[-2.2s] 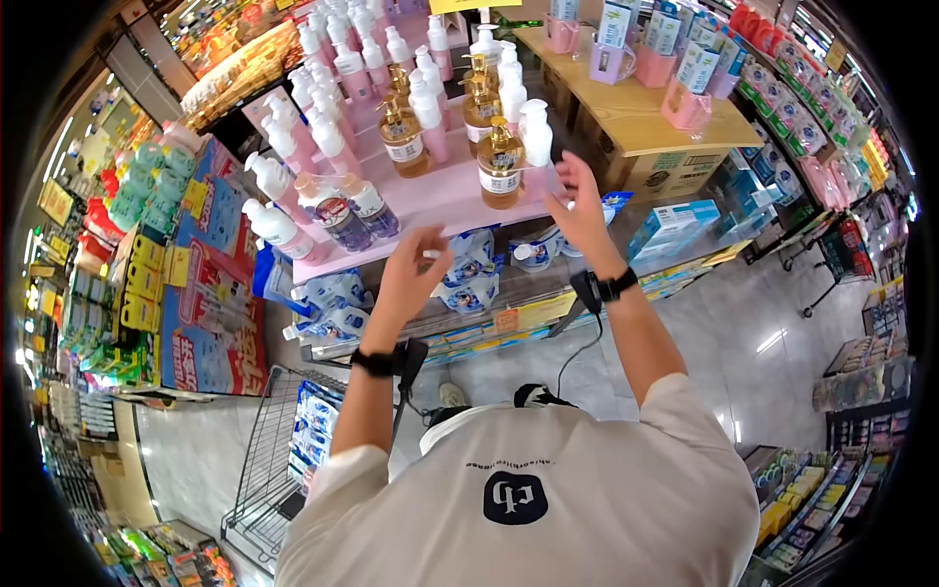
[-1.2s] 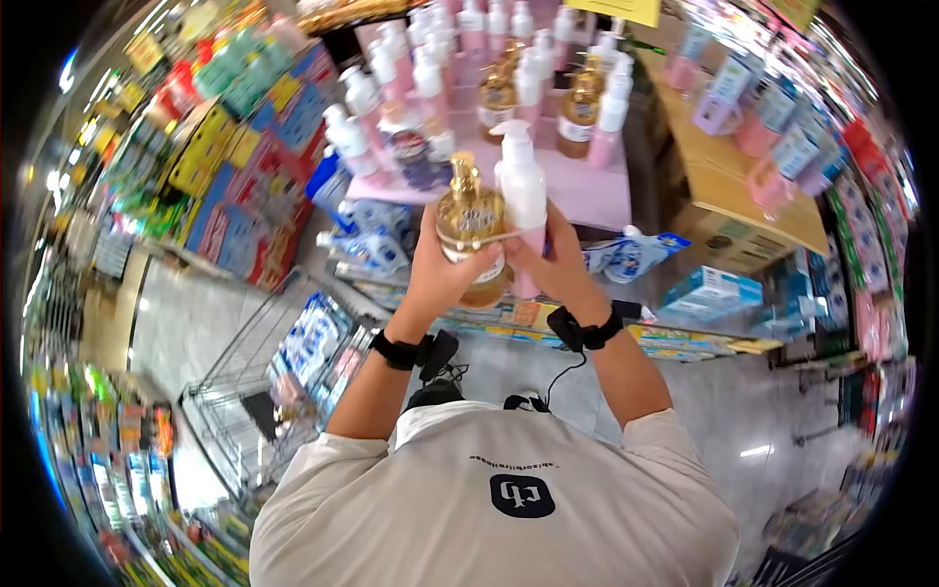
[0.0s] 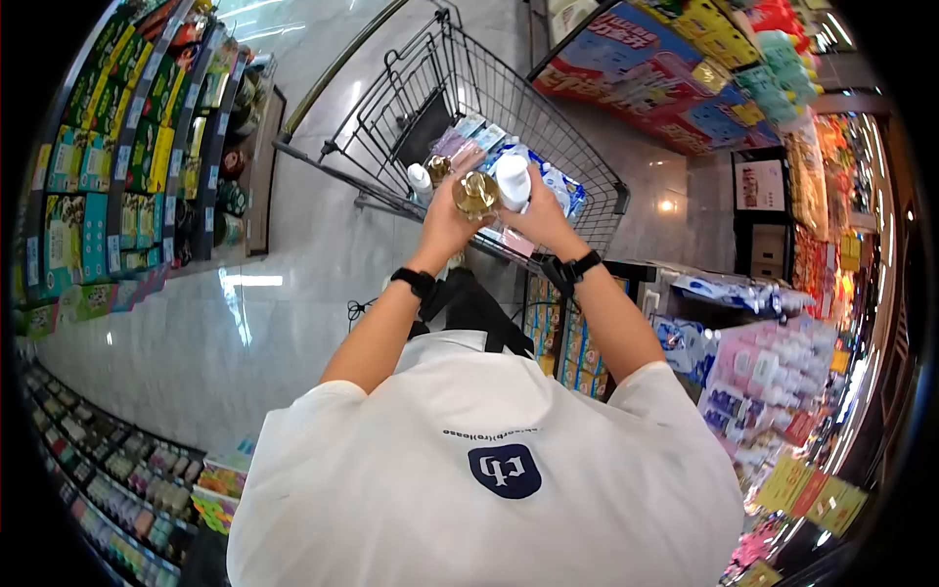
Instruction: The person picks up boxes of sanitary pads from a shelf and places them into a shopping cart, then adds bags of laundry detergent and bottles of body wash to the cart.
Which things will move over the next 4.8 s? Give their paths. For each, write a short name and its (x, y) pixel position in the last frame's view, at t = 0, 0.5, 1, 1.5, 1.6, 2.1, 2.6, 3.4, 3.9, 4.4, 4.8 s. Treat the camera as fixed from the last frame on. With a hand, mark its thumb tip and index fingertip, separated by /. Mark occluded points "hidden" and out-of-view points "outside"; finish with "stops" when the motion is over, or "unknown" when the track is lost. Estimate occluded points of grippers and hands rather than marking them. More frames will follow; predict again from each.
gold and pink pump bottle twin pack: (493, 192) (472, 178) (459, 191) stops
white and pink body wash bottle: (757, 367) (757, 367) (757, 367) (757, 367) (757, 367) (757, 367) (757, 367) (757, 367) (757, 367) (760, 367) (775, 372)
wire shopping cart: (462, 147) (462, 147) (462, 147) (462, 147) (462, 147) (462, 147) (475, 162) (492, 148) stops
left hand: (493, 217)/(471, 172) (473, 192)/(450, 173) (462, 201)/(434, 191) (431, 177)/(427, 169) (408, 178)/(408, 169) (333, 303)/(331, 304) (426, 280)/(421, 281) (653, 367)/(653, 363) (718, 365)/(721, 362) (749, 361)/(765, 355) (762, 376)/(775, 365)
right hand: (499, 206)/(516, 162) (478, 185)/(483, 161) (465, 191)/(468, 168) (467, 197)/(467, 174) (478, 198)/(478, 180) (541, 326)/(544, 319) (495, 435)/(494, 435) (543, 452)/(544, 450) (647, 431)/(650, 425) (749, 378)/(764, 388) (772, 378)/(781, 381)

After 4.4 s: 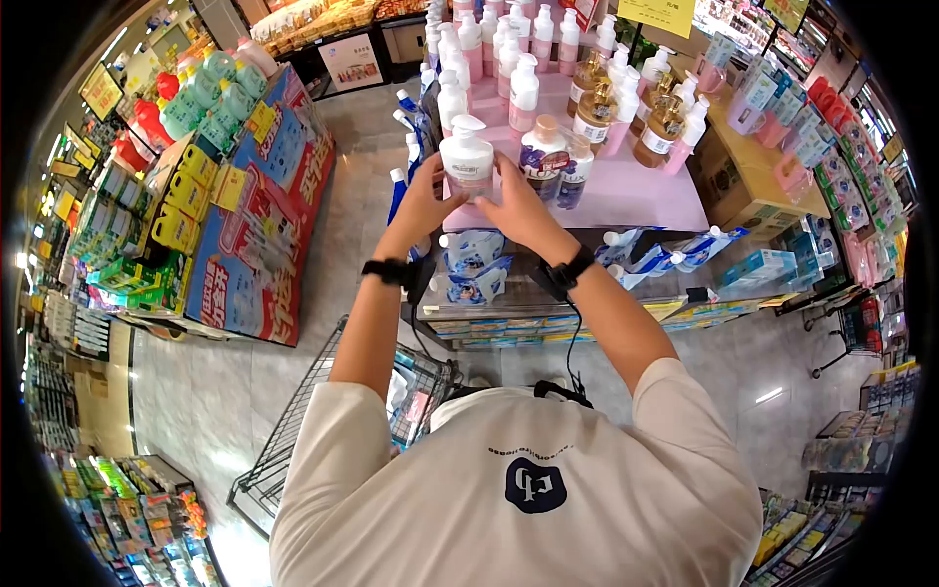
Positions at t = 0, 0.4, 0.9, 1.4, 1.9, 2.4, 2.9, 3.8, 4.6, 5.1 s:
white and pink body wash bottle: (468, 164) (456, 158) (409, 268) (381, 422) (349, 430) (341, 437) (355, 412) (395, 283) stops
wire shopping cart: (330, 433) (330, 433) (330, 433) (330, 433) (330, 433) (330, 433) (330, 433) (322, 457) (287, 423) (274, 380)
left hand: (462, 190)/(450, 157) (466, 187)/(450, 153) (420, 289)/(402, 265) (397, 434)/(377, 428) (365, 452)/(357, 447) (344, 443)/(332, 437) (362, 423)/(352, 418) (359, 525)/(363, 530) (304, 488)/(312, 496) (298, 439)/(308, 449)
right hand: (482, 192)/(496, 150) (458, 179)/(467, 140) (412, 268)/(406, 254) (376, 428)/(368, 412) (344, 442)/(343, 425) (348, 443)/(336, 429) (348, 417)/(355, 406) (383, 406)/(391, 406) (339, 374)/(349, 375) (332, 313)/(342, 313)

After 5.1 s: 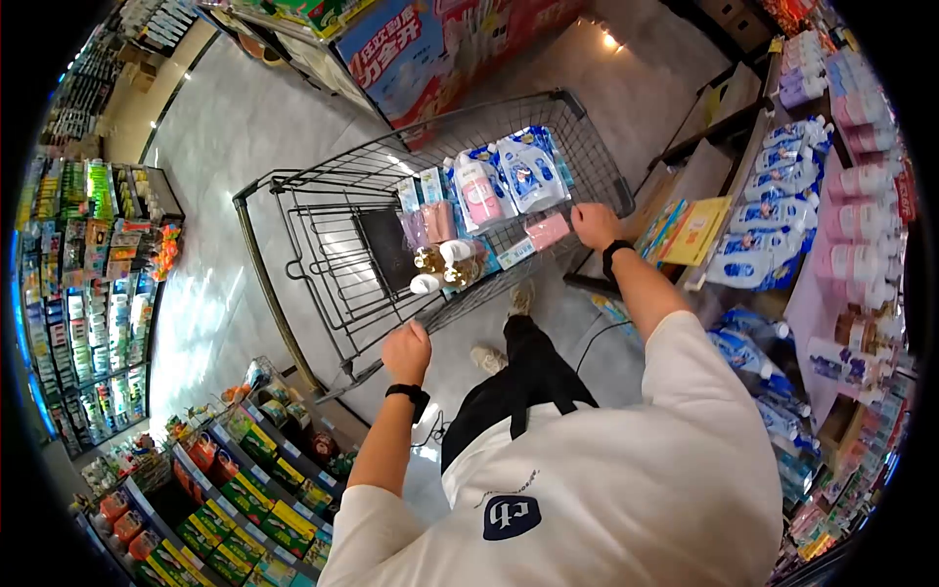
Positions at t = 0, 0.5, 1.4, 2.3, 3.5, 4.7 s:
white and pink body wash bottle: (857, 222) (857, 222) (857, 222) (857, 222) (861, 224) (744, 55)
wire shopping cart: (437, 227) (488, 163) (583, 83) (610, 75) (583, 64) (583, 64)
left hand: (413, 320)/(413, 334) (475, 235)/(469, 251) (550, 109)/(538, 123) (605, 89)/(595, 85) (859, 204)/(869, 206) (742, 47)/(737, 46)
right hand: (575, 207)/(580, 214) (630, 153)/(631, 161) (650, 114)/(657, 114) (773, 168)/(773, 167) (853, 211)/(868, 242) (754, 52)/(753, 55)

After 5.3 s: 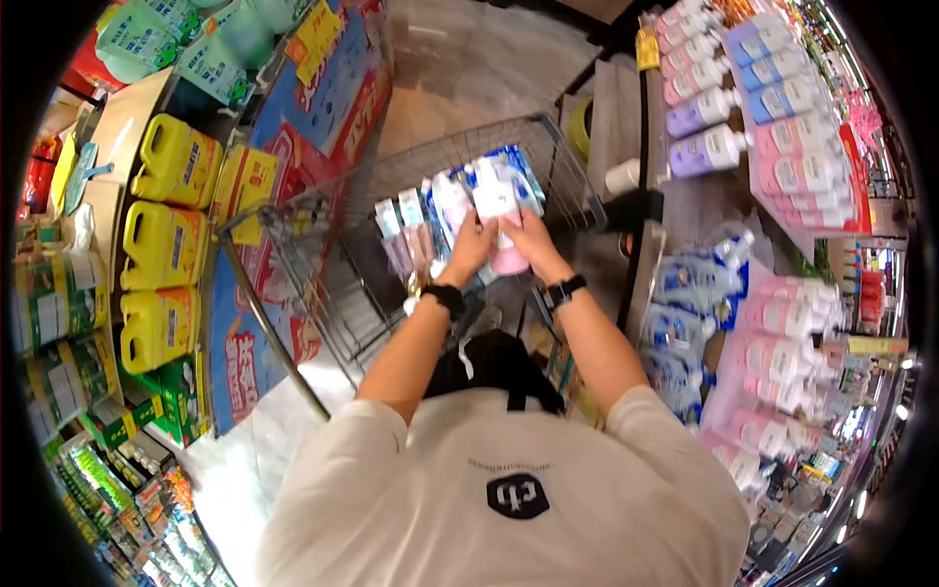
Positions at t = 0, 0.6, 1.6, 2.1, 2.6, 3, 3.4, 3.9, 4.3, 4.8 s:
white and pink body wash bottle: (499, 217) (482, 181) (495, 164) stops
wire shopping cart: (411, 249) (411, 249) (412, 231) (418, 231) (443, 195) (452, 169) (495, 176) (506, 139) (515, 101) (517, 54)
left hand: (496, 217)/(491, 212) (490, 207)/(480, 192) (355, 254)/(355, 249) (320, 330)/(277, 321) (330, 318)/(292, 287) (372, 296)/(362, 293) (449, 298)/(435, 284) (362, 238)/(358, 206) (389, 182)/(385, 175) (383, 116)/(382, 105)
right hand: (500, 216)/(504, 212) (482, 190)/(491, 184) (533, 247)/(522, 242) (534, 224)/(527, 221) (554, 196)/(551, 191) (547, 278)/(543, 272) (526, 312)/(529, 299) (545, 275)/(547, 261) (569, 228)/(567, 229) (557, 167)/(555, 165)

